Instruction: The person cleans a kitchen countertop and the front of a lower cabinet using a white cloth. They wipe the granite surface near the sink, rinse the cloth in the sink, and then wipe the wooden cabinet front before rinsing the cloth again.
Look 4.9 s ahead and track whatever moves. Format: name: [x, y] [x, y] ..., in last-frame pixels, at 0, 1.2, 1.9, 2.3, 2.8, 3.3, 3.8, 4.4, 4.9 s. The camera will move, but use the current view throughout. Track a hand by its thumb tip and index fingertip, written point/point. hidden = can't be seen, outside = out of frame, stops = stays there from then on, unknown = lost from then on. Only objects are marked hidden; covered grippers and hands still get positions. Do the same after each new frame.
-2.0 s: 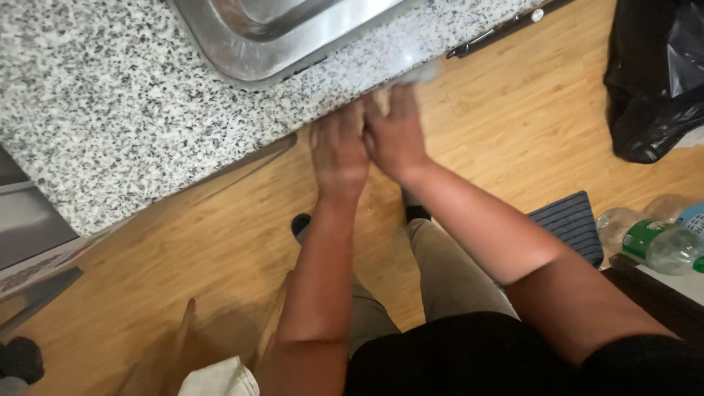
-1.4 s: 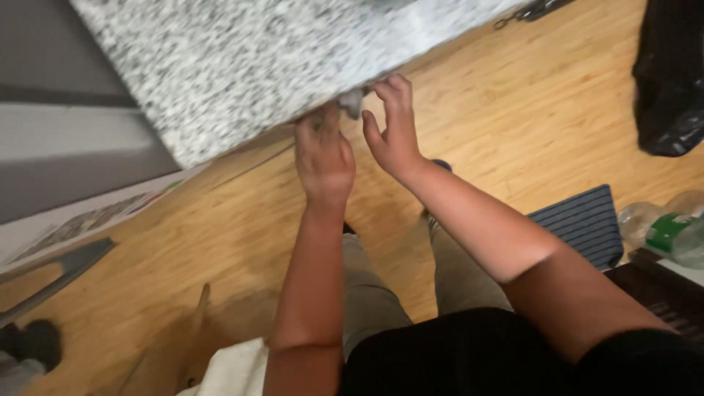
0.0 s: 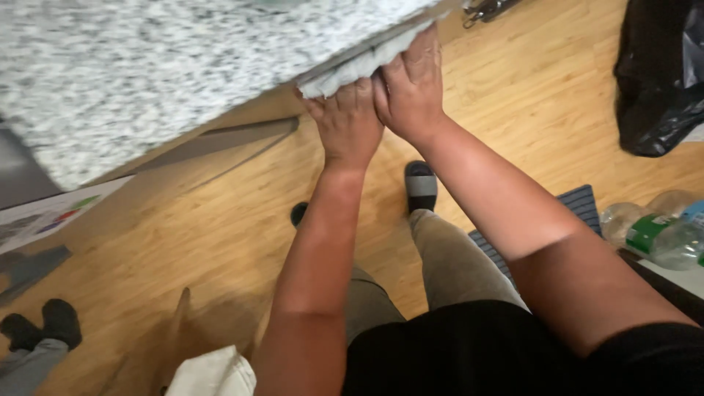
white cleaning cloth: [363, 64] [393, 57] [480, 32] outside outside outside outside [498, 6] outside
left hand: [374, 85]/[365, 60] [387, 106]/[382, 86] [475, 76]/[471, 49] [561, 39]/[569, 4] [519, 40]/[515, 13] [525, 32]/outside [491, 36]/[484, 16] [508, 11]/outside [510, 20]/outside
right hand: [373, 71]/[384, 33] [396, 101]/[395, 70] [490, 73]/[496, 40] [577, 28]/outside [519, 35]/[528, 0] [537, 13]/outside [495, 29]/[495, 4] [511, 17]/outside [510, 20]/[498, 2]

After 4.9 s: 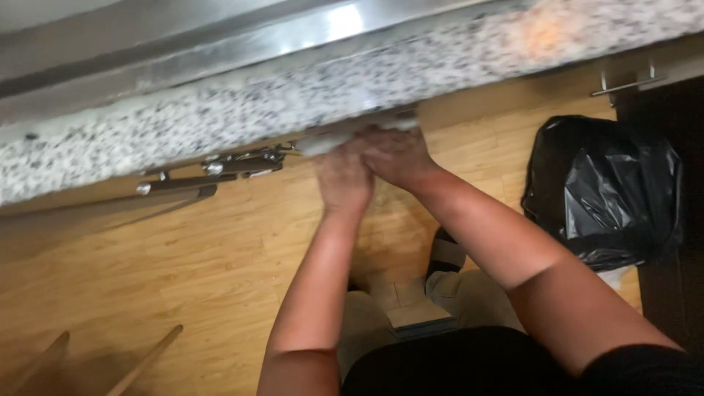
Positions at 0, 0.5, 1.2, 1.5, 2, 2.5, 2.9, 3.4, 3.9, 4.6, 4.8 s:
white cleaning cloth: [354, 130] [385, 130] [455, 121] [546, 98] [484, 106] [476, 115] [537, 121] [564, 76] [587, 44] [496, 70] [584, 34]
left hand: [365, 156]/[365, 139] [397, 152]/[387, 133] [484, 127]/[475, 110] [539, 112]/[540, 98] [487, 128]/[484, 108] [498, 103]/[490, 76] [482, 110]/[467, 85] [503, 91]/[505, 65] [492, 99]/[499, 84] [479, 94]/[480, 78] [500, 80]/[511, 63]
right hand: [368, 155]/[364, 137] [393, 153]/[386, 132] [498, 127]/[491, 101] [547, 97]/[564, 69] [493, 123]/[488, 110] [492, 106]/[501, 74] [485, 102]/[508, 67] [489, 90]/[533, 63] [480, 102]/[523, 77] [480, 93]/[512, 77] [529, 74]/[581, 56]

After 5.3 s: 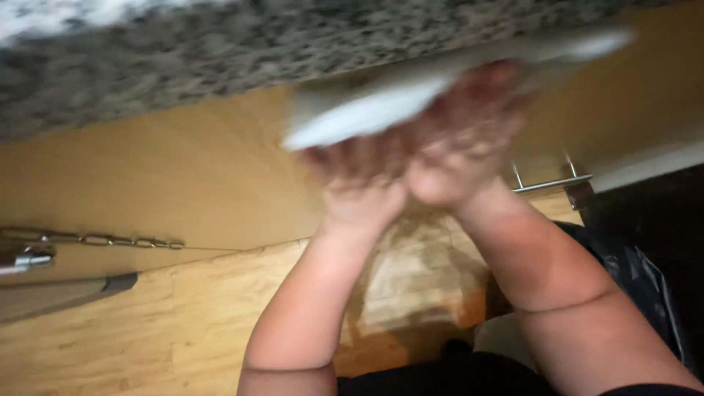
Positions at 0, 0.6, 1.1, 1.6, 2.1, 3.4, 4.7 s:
white cleaning cloth: [429, 93] [452, 163] [545, 105] [609, 87] [513, 135] [421, 101] [361, 77]
left hand: [396, 147]/[379, 115] [426, 195]/[435, 172] [489, 162]/[501, 133] [537, 142]/[571, 107] [466, 176]/[483, 155] [409, 169]/[368, 123] [364, 163]/[347, 98]
right hand: [411, 149]/[419, 105] [430, 180]/[457, 157] [498, 142]/[538, 101] [569, 116]/[651, 59] [478, 159]/[533, 133] [392, 145]/[422, 95] [371, 141]/[393, 76]

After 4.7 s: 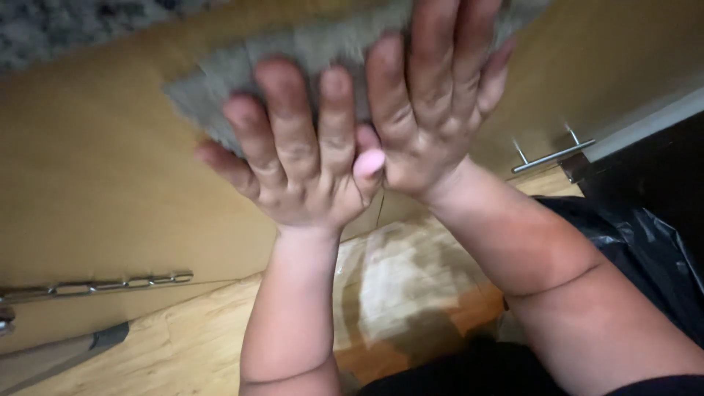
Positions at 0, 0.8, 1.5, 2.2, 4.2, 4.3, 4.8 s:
white cleaning cloth: [347, 55] [421, 101] [449, 138] outside [361, 87] [283, 137] [359, 60]
left hand: [363, 155]/[335, 79] [415, 158]/[408, 117] [441, 174]/[440, 144] [517, 79]/outside [358, 165]/[335, 117] [315, 186]/[278, 156] [385, 138]/[367, 75]
right hand: [367, 130]/[383, 49] [406, 140]/[437, 107] [436, 160]/[459, 137] [498, 52]/outside [377, 124]/[378, 85] [384, 118]/[334, 108] [378, 110]/[412, 50]

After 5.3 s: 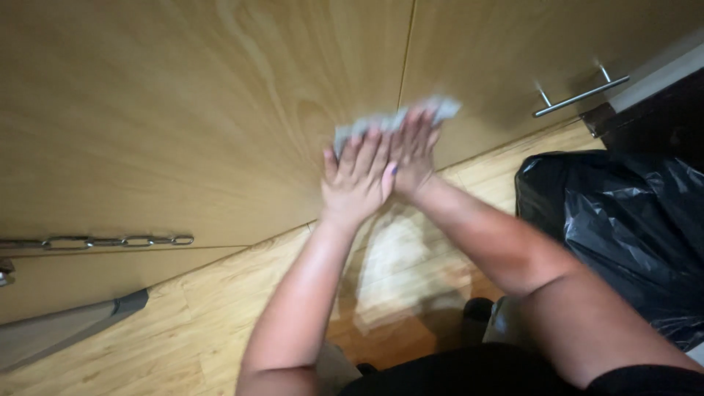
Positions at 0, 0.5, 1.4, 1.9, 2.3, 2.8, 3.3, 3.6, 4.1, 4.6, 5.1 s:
white cleaning cloth: [394, 121] [380, 83] hidden outside [650, 358] [594, 345] outside outside hidden hidden hidden
black trash bag: [621, 225] [621, 225] [621, 225] [621, 225] [621, 225] [670, 233] [685, 229] outside hidden hidden hidden
left hand: [394, 162]/[386, 129] [377, 140]/[369, 100] unknown
right hand: [375, 150]/[401, 122] [370, 110]/[384, 78] unknown

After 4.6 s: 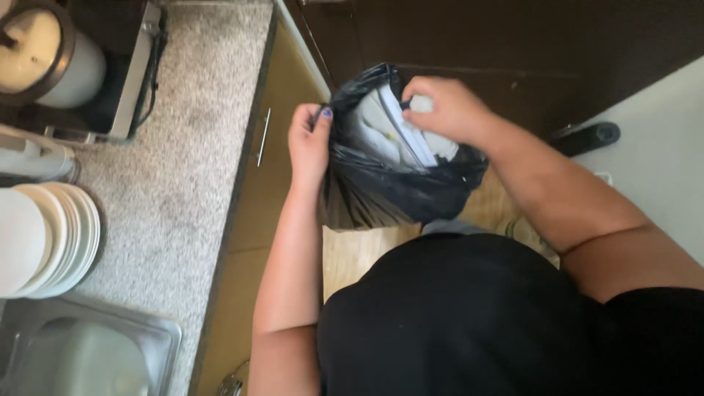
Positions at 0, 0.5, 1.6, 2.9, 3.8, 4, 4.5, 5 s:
white cleaning cloth: [429, 123] [377, 68] [379, 17] [374, 40] [333, 29] [336, 58] [342, 137] [183, 247]
black trash bag: [398, 154] [401, 118] [385, 101] [360, 86] [351, 82] stops
left hand: [324, 108]/[323, 114] [338, 58]/[337, 61] [342, 14]/[337, 9] [318, 20]/outside [327, 34]/[326, 23] [323, 47]/[324, 34] [309, 130]/[310, 124] [166, 255]/[152, 242]
right hand: [407, 109]/[407, 92] [356, 68]/[345, 48] [369, 3]/outside [383, 13]/[382, 7] [330, 56]/outside [348, 80]/[355, 21] [368, 142]/[367, 124] [205, 233]/[191, 224]

